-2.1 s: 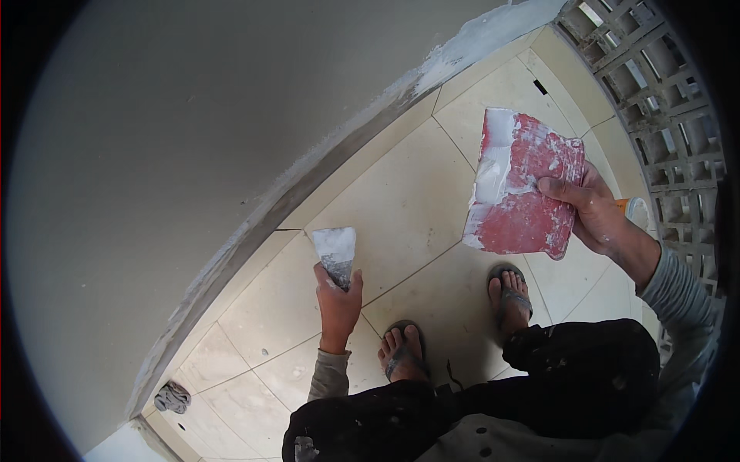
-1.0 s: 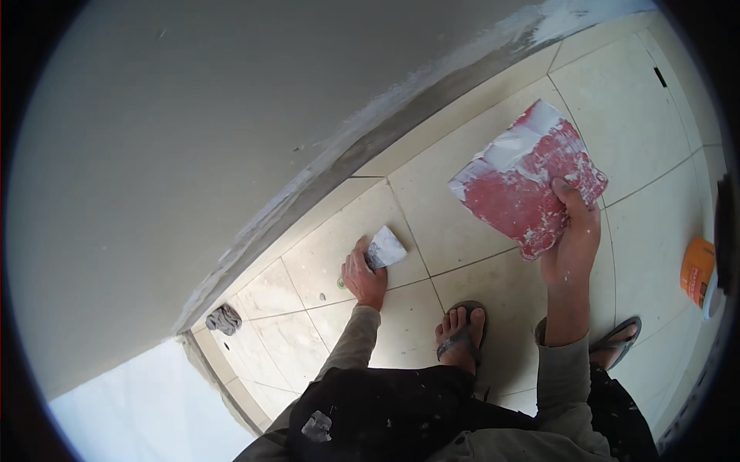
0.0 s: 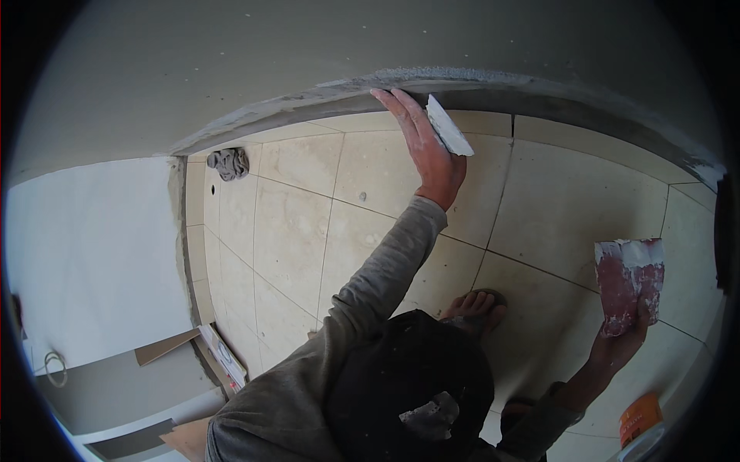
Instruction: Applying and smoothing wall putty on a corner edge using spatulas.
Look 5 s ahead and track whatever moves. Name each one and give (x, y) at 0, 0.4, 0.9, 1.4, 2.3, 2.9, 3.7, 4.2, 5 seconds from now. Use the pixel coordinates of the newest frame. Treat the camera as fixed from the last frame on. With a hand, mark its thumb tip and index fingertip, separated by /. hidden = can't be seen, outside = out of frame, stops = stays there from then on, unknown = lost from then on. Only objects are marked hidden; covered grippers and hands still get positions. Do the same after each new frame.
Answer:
wide red plastic putty spreader: (629, 281) (633, 279) (630, 276) (632, 279) (616, 280) (673, 219) (654, 207) (613, 176) (594, 161)
small metal putty knife: (446, 129) (439, 126) (374, 111) (456, 130) (530, 190) (417, 178) (407, 172) (410, 173) (395, 182)
left hand: (442, 131)/(394, 85) (422, 133)/(379, 91) (387, 124)/(335, 90) (448, 125)/(399, 85) (525, 173)/(524, 125) (411, 180)/(414, 158) (404, 176)/(406, 160) (406, 179)/(409, 164) (409, 181)/(405, 168)
right hand: (644, 304)/(639, 287) (645, 302)/(646, 287) (646, 298)/(643, 281) (649, 303)/(647, 284) (633, 304)/(634, 286) (667, 217)/(662, 214) (640, 211)/(646, 194) (575, 186)/(617, 187) (554, 185)/(601, 173)

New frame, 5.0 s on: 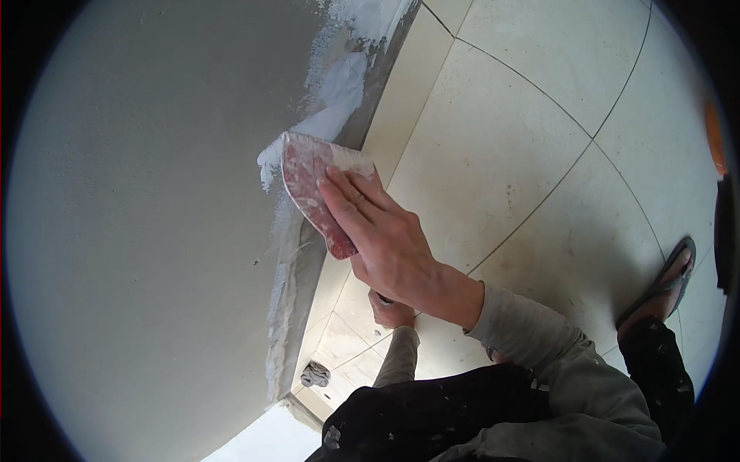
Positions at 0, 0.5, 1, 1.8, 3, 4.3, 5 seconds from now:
wide red plastic putty spreader: (321, 185) (374, 87) (421, 50) (400, 110) (367, 202) (352, 196) (415, 82)
small metal putty knife: (385, 299) (383, 287) stops
right hand: (347, 231)/(326, 183) (389, 138)/(357, 122) (436, 92)/(422, 41) (413, 169)/(380, 145) (377, 249)/(347, 232) (361, 230)/(332, 199) (439, 119)/(403, 99)

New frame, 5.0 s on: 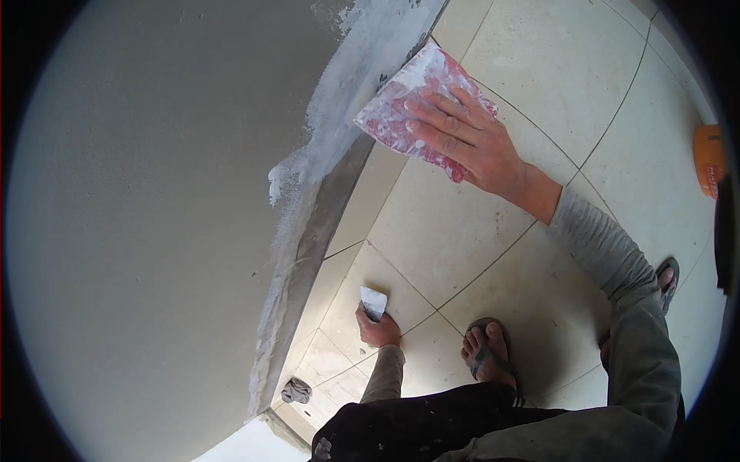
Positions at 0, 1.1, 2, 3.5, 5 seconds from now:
wide red plastic putty spreader: (422, 110) (451, 23) (450, 59) (396, 96) (424, 93)
right hand: (441, 146)/(411, 124) (458, 58)/(450, 22) (459, 101)/(433, 73) (429, 135)/(395, 89) (446, 137)/(422, 86)

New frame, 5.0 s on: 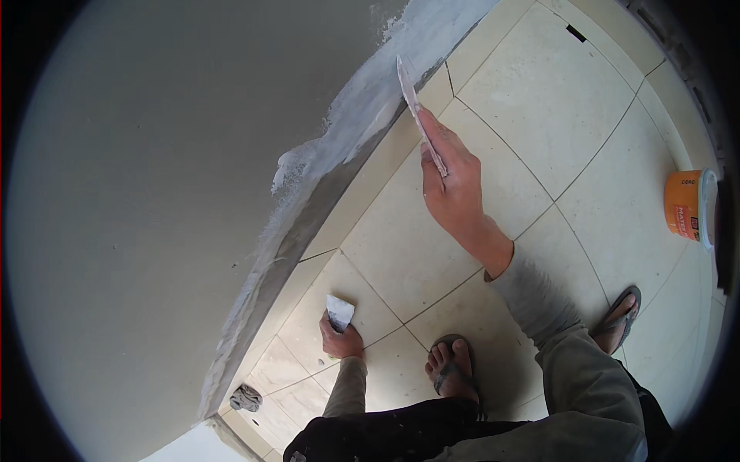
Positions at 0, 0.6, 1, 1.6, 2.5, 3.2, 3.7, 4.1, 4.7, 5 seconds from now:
wide red plastic putty spreader: (420, 115) (378, 202) (388, 198) (324, 257) (468, 205) (451, 221) (467, 243) (451, 280) (452, 166) (422, 140)
small metal putty knife: hidden (334, 315) (336, 316) (336, 317) (409, 270) (405, 261) (361, 252) (399, 259) (353, 284) (355, 286)
right hand: (433, 159)/(421, 109) (385, 240)/(363, 223) (396, 224)/(371, 207) (360, 274)/(341, 242) (484, 230)/(478, 192) (463, 238)/(449, 218) (485, 252)/(478, 228) (479, 275)/(468, 250) (472, 162)/(465, 147) (433, 128)/(425, 134)

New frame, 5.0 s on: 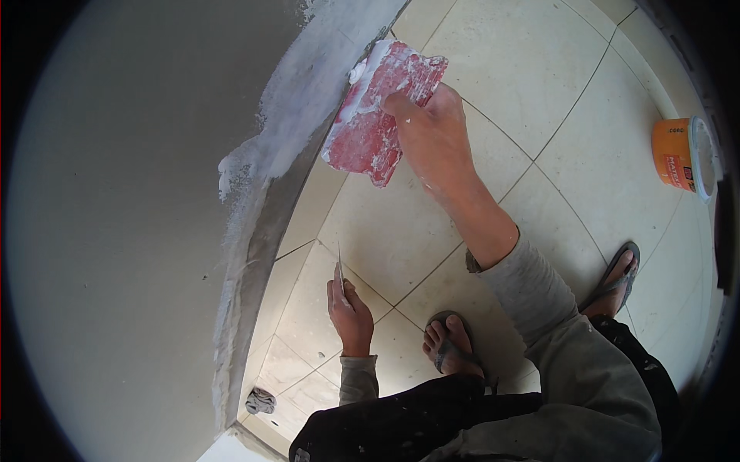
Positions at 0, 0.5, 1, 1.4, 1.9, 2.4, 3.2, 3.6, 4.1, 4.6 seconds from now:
wide red plastic putty spreader: (379, 112) (399, 118) (358, 106) (398, 66) (406, 54) (422, 34) (412, 29) (430, 24) (440, 29) (446, 37)
small metal putty knife: (341, 273) (342, 274) (343, 276) (340, 275) (343, 275) (356, 260) stops
left hand: (346, 284)/(346, 281) (350, 285)/(352, 289) (351, 287)/(353, 290) (350, 286)/(351, 289) (353, 285)/(353, 283) (356, 275)/(341, 251) (353, 278)/(338, 256) stops
right hand: (389, 98)/(382, 105) (402, 129)/(396, 134) (366, 111)/(368, 118) (400, 65)/(402, 83) (414, 50)/(413, 62) (436, 26)/(438, 48) (430, 20)/(434, 41) (445, 11)/(442, 15) (452, 14)/(446, 18) (457, 26)/(462, 41)

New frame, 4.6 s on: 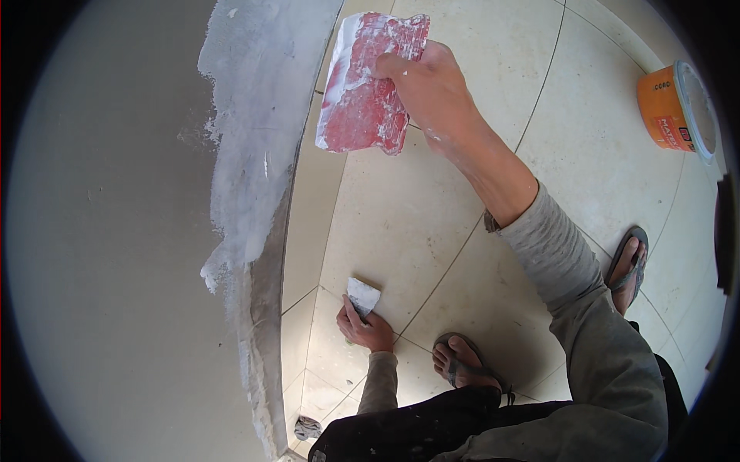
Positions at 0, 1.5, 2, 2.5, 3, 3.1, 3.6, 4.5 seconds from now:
wide red plastic putty spreader: (368, 84) (326, 101) (361, 100) (342, 71) (365, 35) (325, 48) (340, 126) (288, 204)
right hand: (376, 68)/(385, 83) (334, 92)/(348, 109) (374, 140)/(360, 116) (369, 96)/(330, 91) (388, 80)/(357, 40) (366, 97)/(336, 54) (358, 165)/(323, 155) (327, 226)/(293, 202)

